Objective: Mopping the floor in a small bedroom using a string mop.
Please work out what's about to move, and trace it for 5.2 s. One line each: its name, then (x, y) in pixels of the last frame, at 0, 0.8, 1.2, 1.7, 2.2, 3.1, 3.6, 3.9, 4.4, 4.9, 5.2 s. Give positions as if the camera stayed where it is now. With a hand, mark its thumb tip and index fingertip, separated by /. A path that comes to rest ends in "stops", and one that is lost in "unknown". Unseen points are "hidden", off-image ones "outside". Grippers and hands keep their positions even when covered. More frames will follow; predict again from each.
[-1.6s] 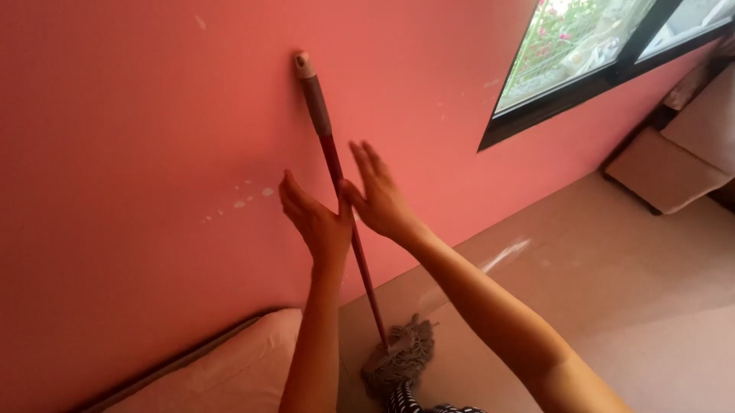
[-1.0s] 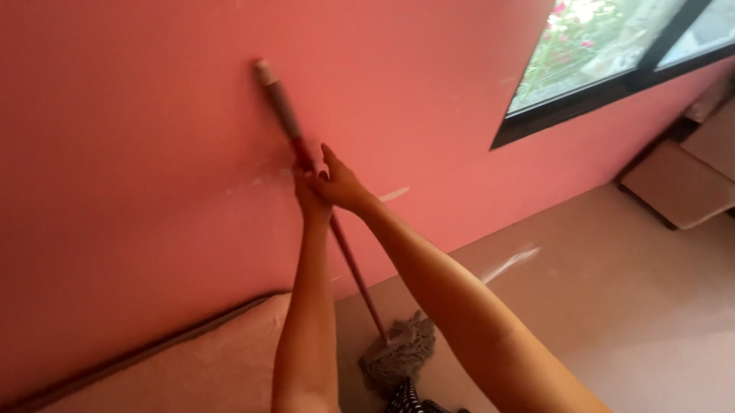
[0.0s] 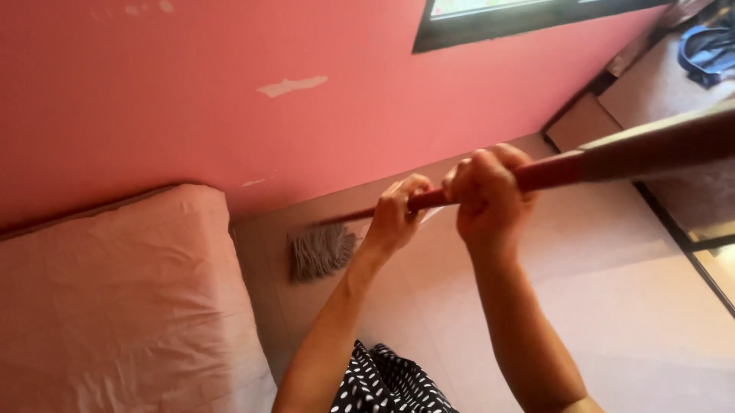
string mop with red handle: (423, 201) (361, 334) (387, 395) outside outside outside outside outside (575, 358) (571, 311) (662, 340)
left hand: (432, 200)/(434, 198) (391, 351)/(388, 349) outside outside outside (537, 408)/outside outside (612, 412)/outside (535, 331)/(528, 336) (523, 290)/(519, 296) (600, 312)/(597, 321)
right hand: (473, 155)/(489, 187) outside outside outside outside outside outside outside outside outside outside

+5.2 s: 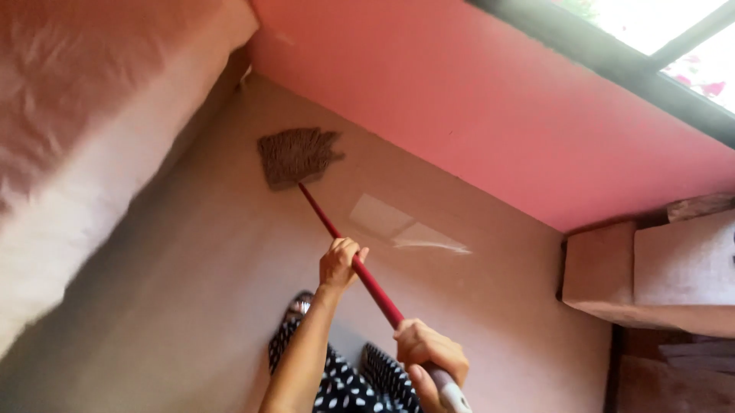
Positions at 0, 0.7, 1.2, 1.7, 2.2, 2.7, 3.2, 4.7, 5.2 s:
string mop with red handle: (356, 264) (406, 363) (383, 269) (440, 297) outside outside (521, 410) outside outside
left hand: (366, 251)/(357, 257) (397, 329)/(392, 333) (374, 265)/(365, 247) (417, 279)/(404, 267) (508, 369)/(488, 358) (524, 376)/(514, 378) (506, 377)/(499, 384) outside outside
right hand: (413, 370)/(406, 372) outside (464, 366)/(457, 368) (564, 409)/(559, 404) outside outside outside outside unknown

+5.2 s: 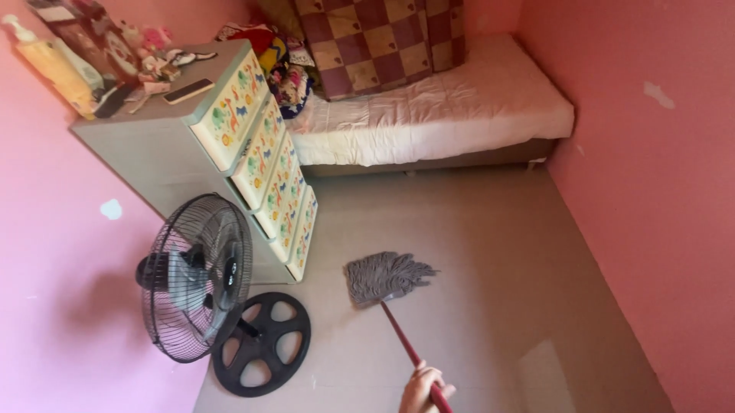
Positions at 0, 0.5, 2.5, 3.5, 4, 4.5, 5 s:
string mop with red handle: (413, 358) (389, 307) (367, 269) (338, 178) (367, 210) (350, 163) (335, 131)
left hand: (453, 389)/(440, 389) (410, 327)/(408, 330) (386, 296)/(390, 293) (365, 210)/(360, 203) (382, 220)/(379, 216) (370, 193)/(367, 188) (357, 163)/(352, 156)

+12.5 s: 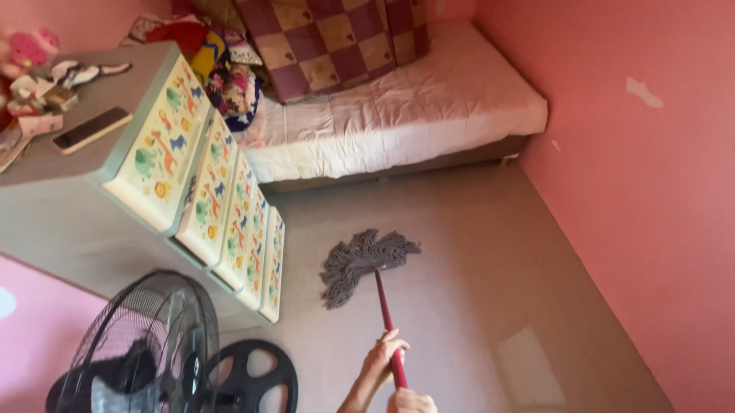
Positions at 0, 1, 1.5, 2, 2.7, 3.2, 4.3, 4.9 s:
string mop with red handle: (389, 328) outside outside outside (521, 332) outside (529, 378) (502, 253)
left hand: (402, 354)/(409, 350) outside outside outside (522, 352)/(524, 351) outside (523, 402)/(526, 400) (502, 279)/(503, 274)
right hand: (398, 402)/outside outside outside outside outside outside outside (522, 295)/(531, 299)

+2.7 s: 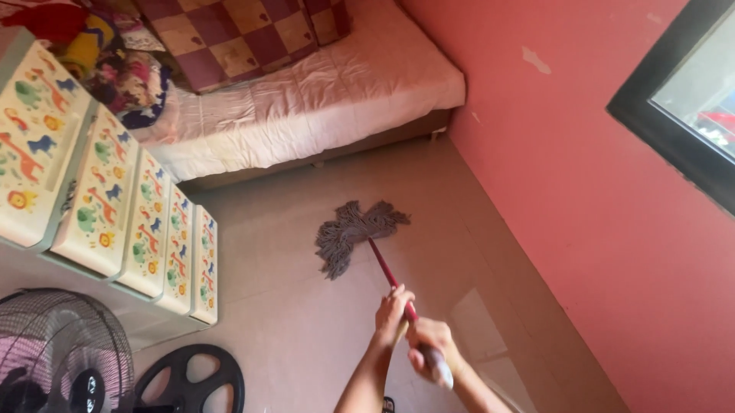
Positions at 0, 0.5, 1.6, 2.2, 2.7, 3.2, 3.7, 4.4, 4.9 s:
string mop with red handle: (394, 287) (418, 371) (411, 329) (387, 217) (408, 240) (473, 328) (442, 295) (429, 222) (488, 301)
left hand: (410, 307)/(413, 306) (434, 387)/(434, 377) (419, 352)/(422, 349) (398, 243)/(399, 238) (422, 266)/(430, 261) (479, 350)/(491, 336) (448, 320)/(451, 319) (436, 252)/(436, 245) (491, 329)/(493, 323)
right hand: (413, 351)/(416, 351) outside outside (389, 253)/(398, 255) (424, 286)/(434, 294) outside (473, 360)/(478, 375) (451, 256)/(459, 261) (595, 390)/(594, 385)

